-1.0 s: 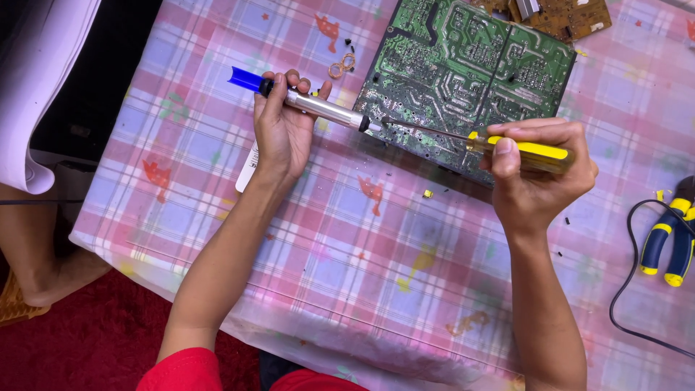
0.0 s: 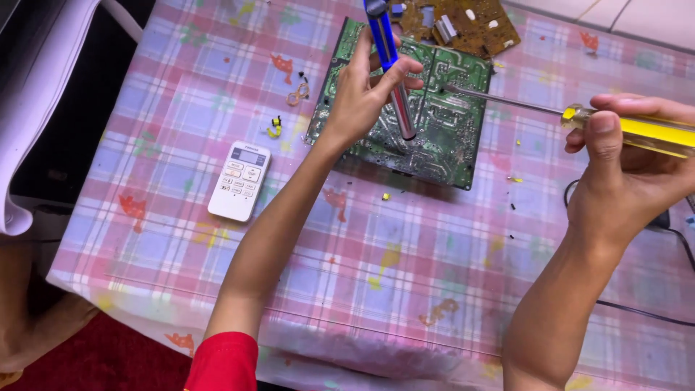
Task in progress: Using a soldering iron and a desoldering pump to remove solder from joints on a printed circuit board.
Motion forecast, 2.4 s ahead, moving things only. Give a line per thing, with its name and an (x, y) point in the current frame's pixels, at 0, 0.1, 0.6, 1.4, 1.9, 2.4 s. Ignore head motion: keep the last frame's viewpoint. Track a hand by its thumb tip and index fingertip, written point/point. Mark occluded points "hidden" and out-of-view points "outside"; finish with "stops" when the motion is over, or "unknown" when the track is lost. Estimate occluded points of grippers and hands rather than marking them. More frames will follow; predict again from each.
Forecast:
blue and silver desoldering pump: (392, 67) (395, 66) (376, 77) (375, 61) (347, 69) (344, 70)
yellow-handled screwdriver: (581, 116) (590, 117) (563, 119) (535, 116) (497, 132) (476, 135)
left hand: (411, 59)/(400, 41) (414, 58)/(402, 41) (333, 26)/(371, 91) (360, 26)/(354, 10) (347, 40)/(328, 30) (353, 42)/(306, 25)
right hand: (603, 106)/(620, 113) (615, 108)/(631, 114) (579, 109)/(599, 113) (555, 112)/(563, 104) (480, 129)/(491, 120) (463, 139)/(467, 129)

